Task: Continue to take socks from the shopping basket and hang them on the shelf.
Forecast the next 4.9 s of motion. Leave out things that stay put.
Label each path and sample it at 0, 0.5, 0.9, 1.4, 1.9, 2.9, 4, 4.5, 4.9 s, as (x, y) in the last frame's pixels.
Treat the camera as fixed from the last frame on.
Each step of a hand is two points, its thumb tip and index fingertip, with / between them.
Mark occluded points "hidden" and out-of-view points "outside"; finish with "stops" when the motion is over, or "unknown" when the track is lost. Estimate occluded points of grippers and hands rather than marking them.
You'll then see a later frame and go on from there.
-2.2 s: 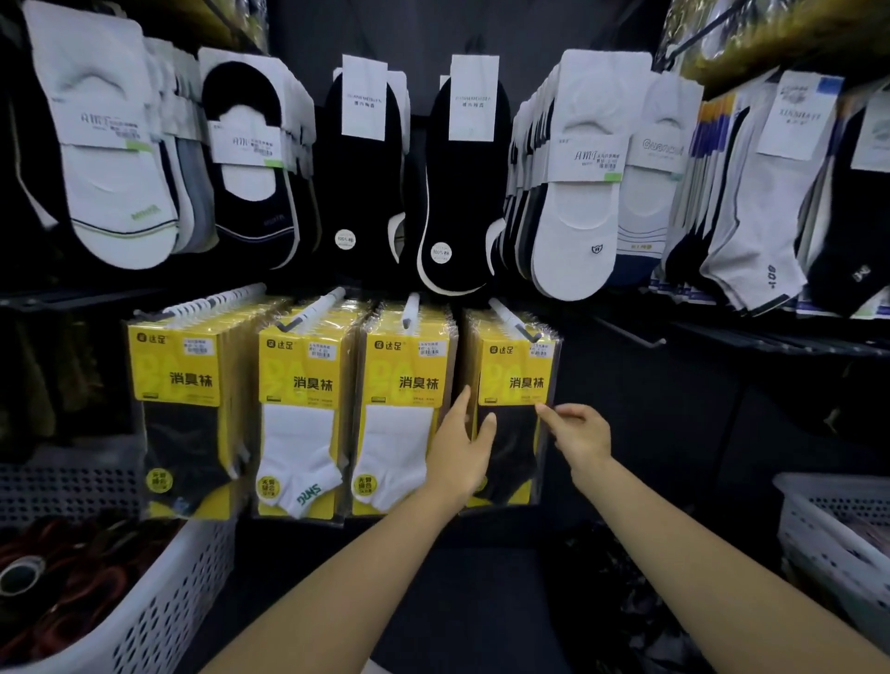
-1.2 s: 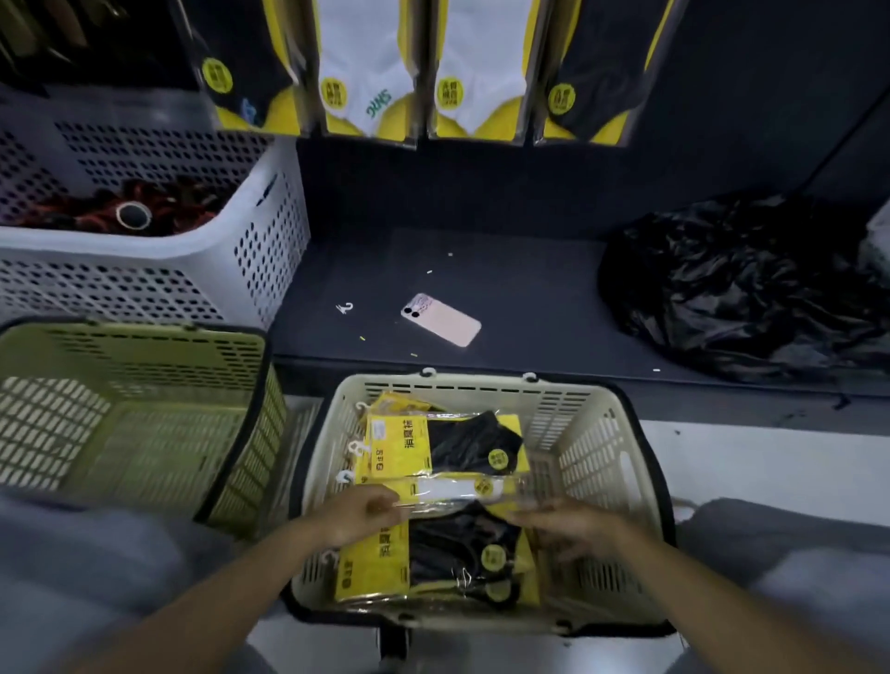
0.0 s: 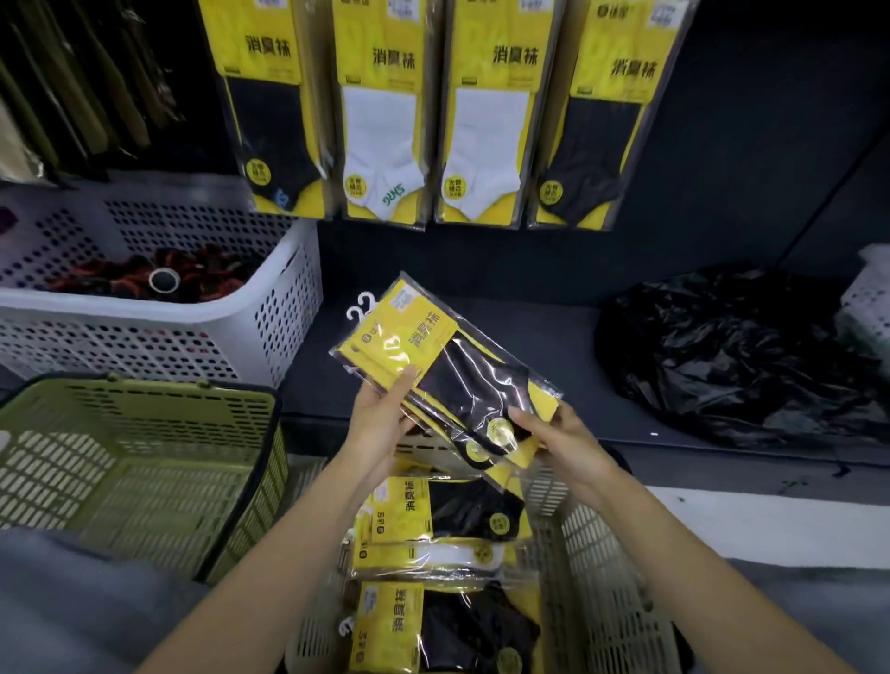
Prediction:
yellow pack of black socks with red logo: (456, 368) (549, 294) (653, 175) (617, 138) (645, 113) hidden hidden hidden hidden
yellow pack of black socks with red logo: (417, 396) (501, 245) (511, 144) (525, 107) (567, 143) (607, 114) (586, 180) stops
yellow pack of black socks with red logo: hidden hidden hidden hidden hidden hidden (452, 624) (439, 627) (461, 604)
left hand: (413, 369)/(409, 359) (538, 220)/(524, 217) (508, 50)/(514, 74) (516, 3)/(493, 43) (569, 49)/(570, 54) (595, 73)/(566, 52) (392, 525)/(389, 517) (400, 567)/(382, 548) (421, 544)/(359, 502)
right hand: (507, 409)/(520, 396) (602, 196)/(593, 188) (715, 46)/(706, 51) (654, 23)/(651, 36) (663, 41)/(643, 60) (641, 35)/(638, 32) (529, 533)/(535, 532) (492, 616)/(511, 594) (506, 556)/(505, 539)

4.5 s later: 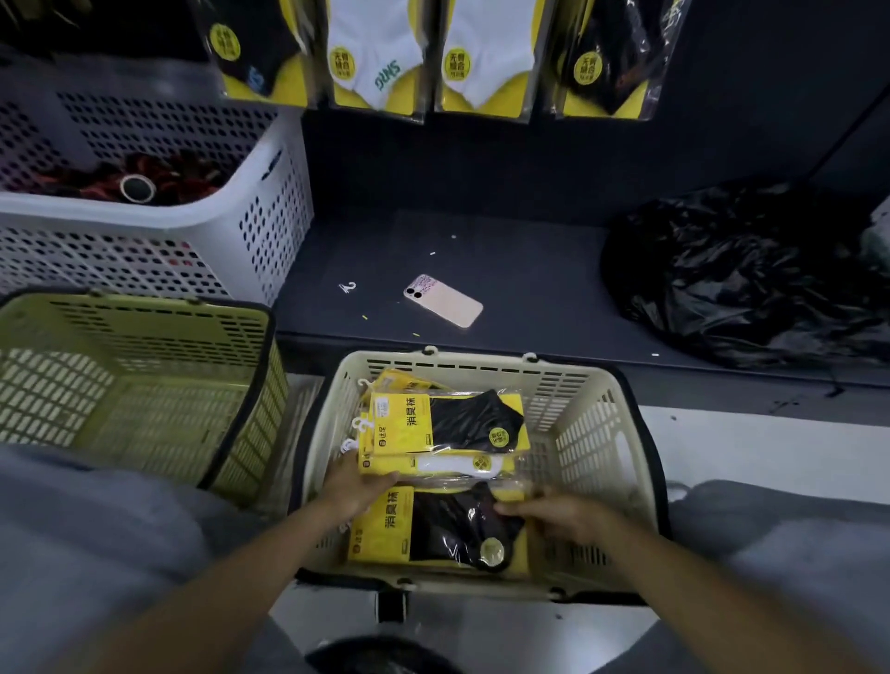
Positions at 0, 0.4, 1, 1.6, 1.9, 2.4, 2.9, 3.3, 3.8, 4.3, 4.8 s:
yellow pack of black socks with red logo: (438, 525) (459, 505) (459, 422) (503, 377) (527, 307) (661, 121) outside outside outside outside hidden
yellow pack of black socks with olive logo: hidden hidden hidden hidden hidden (562, 98) outside outside (635, 13) outside outside
left hand: (401, 473)/(383, 458) (421, 453)/(360, 416) (400, 410)/(391, 403) (470, 279)/(452, 252) (509, 237)/(509, 248) outside outside outside outside outside outside
right hand: (489, 516)/(506, 499) (505, 463)/(503, 449) (533, 415)/(516, 423) (506, 325)/(500, 318) (552, 237)/(548, 232) (716, 8)/(714, 15) outside outside outside outside outside

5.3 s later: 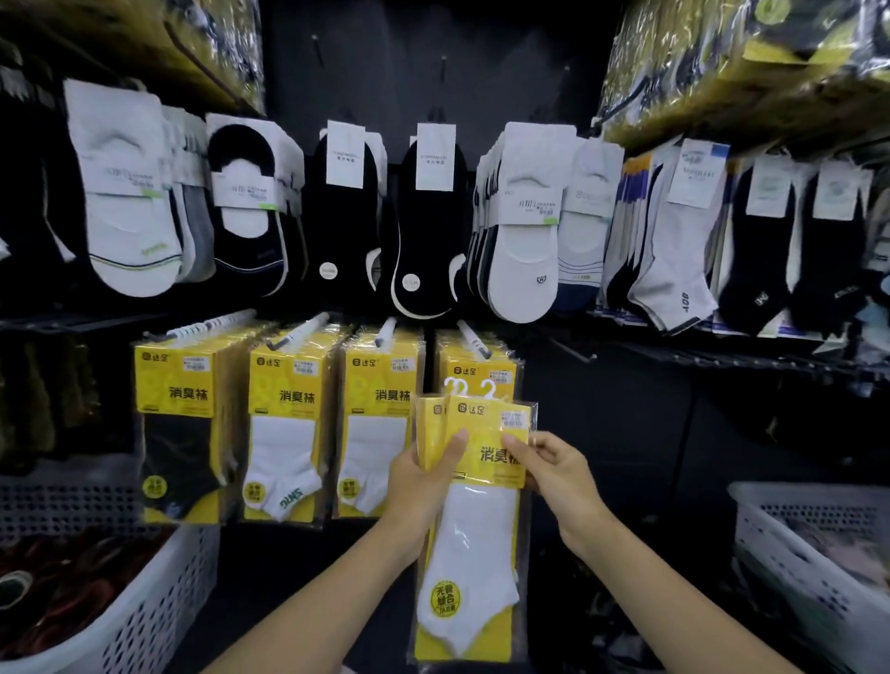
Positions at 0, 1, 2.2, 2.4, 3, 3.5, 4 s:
yellow pack of plain white socks: (476, 528) (475, 440) stops
yellow pack of white socks with green logo: hidden (415, 500) (579, 461) (568, 446) (568, 446) hidden hidden
yellow pack of grey socks: hidden hidden (476, 479) (490, 482) (597, 479) (584, 457) (556, 450)
left hand: (464, 428)/(465, 433) (398, 400)/(411, 412) (462, 399)/(477, 421) (478, 397)/(483, 430) (574, 405)/(572, 400) (548, 412)/(546, 411) (460, 658)/(461, 639)
right hand: (503, 437)/(503, 443) (525, 409)/(531, 412) (604, 392)/(608, 395) (615, 415)/(628, 420) (623, 412)/(616, 411) (596, 398)/(598, 398) (529, 620)/(536, 607)

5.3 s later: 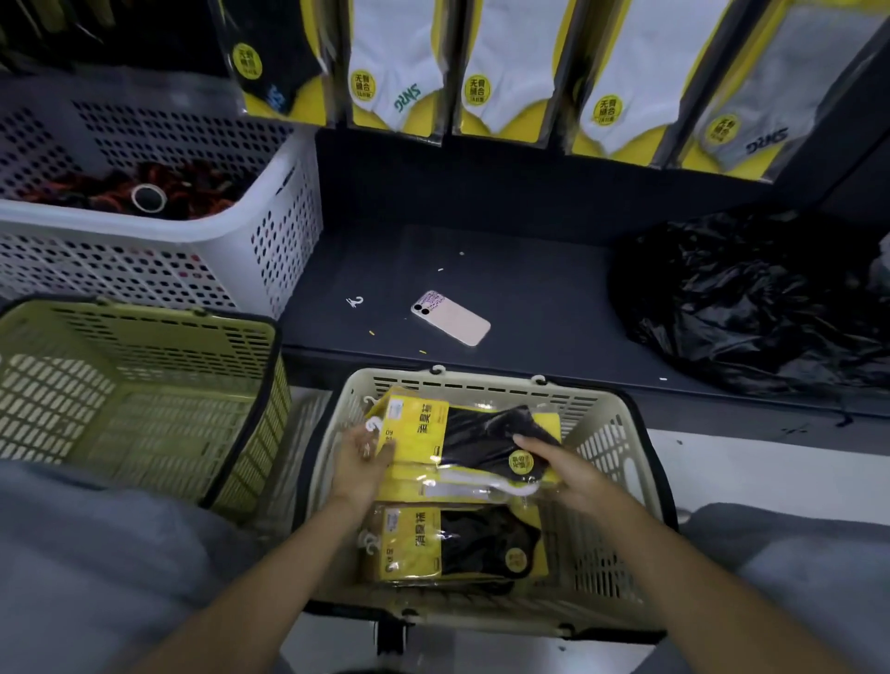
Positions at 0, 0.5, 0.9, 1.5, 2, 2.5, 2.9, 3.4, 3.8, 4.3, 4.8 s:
yellow pack of plain black socks: (466, 438) (475, 308) (585, 300) (861, 111) (870, 63) (836, 2) outside outside hidden hidden hidden
yellow pack of grey socks: hidden hidden (521, 223) (691, 62) (709, 16) (702, 54) (792, 105) (850, 57) (822, 58) outside hidden
yellow pack of white socks with orange emblem: (452, 484) (428, 348) (479, 259) hidden hidden outside (735, 32) (694, 28) (723, 5) (838, 95) (846, 46)
left hand: (393, 443)/(373, 432) (441, 309)/(435, 299) (553, 263)/(540, 249) outside outside outside outside outside outside outside outside
right hand: (510, 441)/(508, 440) (518, 348)/(544, 332) (636, 235)/(636, 230) outside outside outside outside outside outside outside outside

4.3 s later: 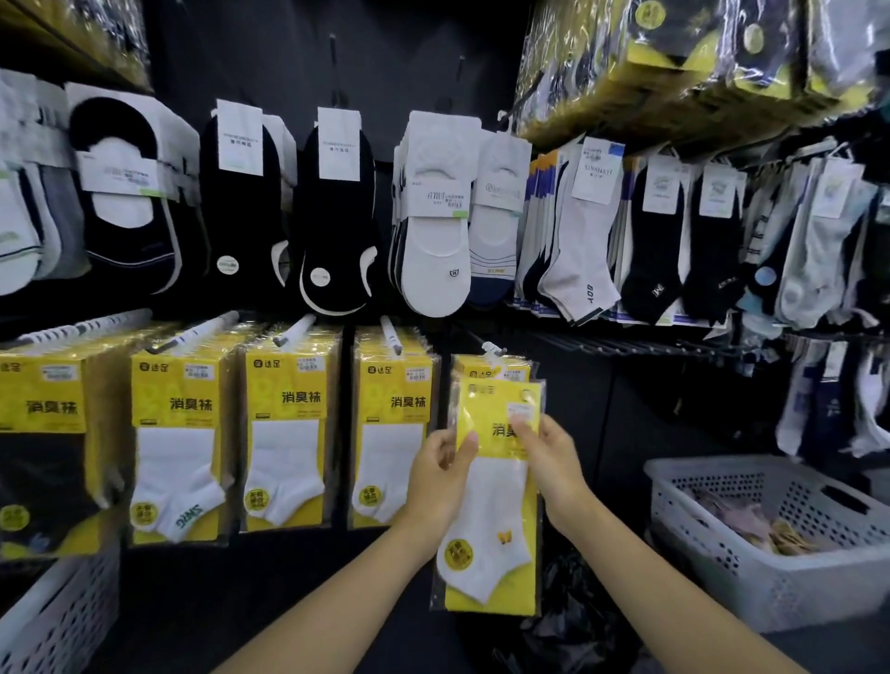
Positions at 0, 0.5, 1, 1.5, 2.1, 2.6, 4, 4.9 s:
yellow pack of white socks with orange emblem: (491, 495) (496, 451) (477, 410) (479, 431) stops
yellow pack of black socks with red logo: hidden hidden hidden hidden outside outside outside (533, 475)
yellow pack of grey socks: hidden hidden hidden hidden hidden hidden outside (392, 482)
left hand: (475, 430)/(475, 428) (471, 437)/(462, 416) (459, 450)/(447, 441) outside outside outside outside/(297, 671) (375, 416)/(347, 459)
right hand: (513, 413)/(503, 413) (510, 387)/(505, 389) (502, 422)/(513, 429) outside outside outside (380, 673)/(405, 622) (557, 423)/(550, 432)

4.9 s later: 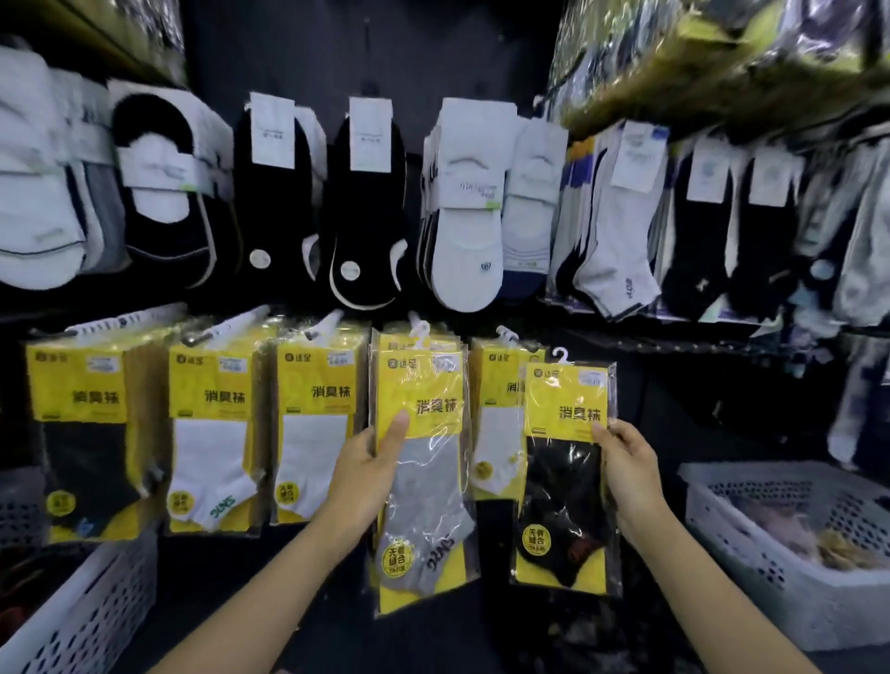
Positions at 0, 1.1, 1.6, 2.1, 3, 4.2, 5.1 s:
yellow pack of black socks with red logo: (567, 477) (526, 371) (526, 371) hidden hidden hidden hidden
yellow pack of grey socks: (423, 479) (482, 496) (550, 469) (514, 447) (490, 384) hidden hidden
yellow pack of black socks with red logo: hidden (436, 408) (418, 443) (410, 445) (547, 452) (469, 501) (469, 501)
left hand: (406, 412)/(378, 455) (476, 425)/(473, 429) (413, 399)/(411, 437) (403, 395)/(416, 400) (523, 424)/(510, 405) outside outside
right hand: (593, 423)/(586, 432) (515, 412)/(496, 421) (577, 401)/(570, 407) (537, 392)/(534, 400) (567, 400)/(564, 402) outside outside

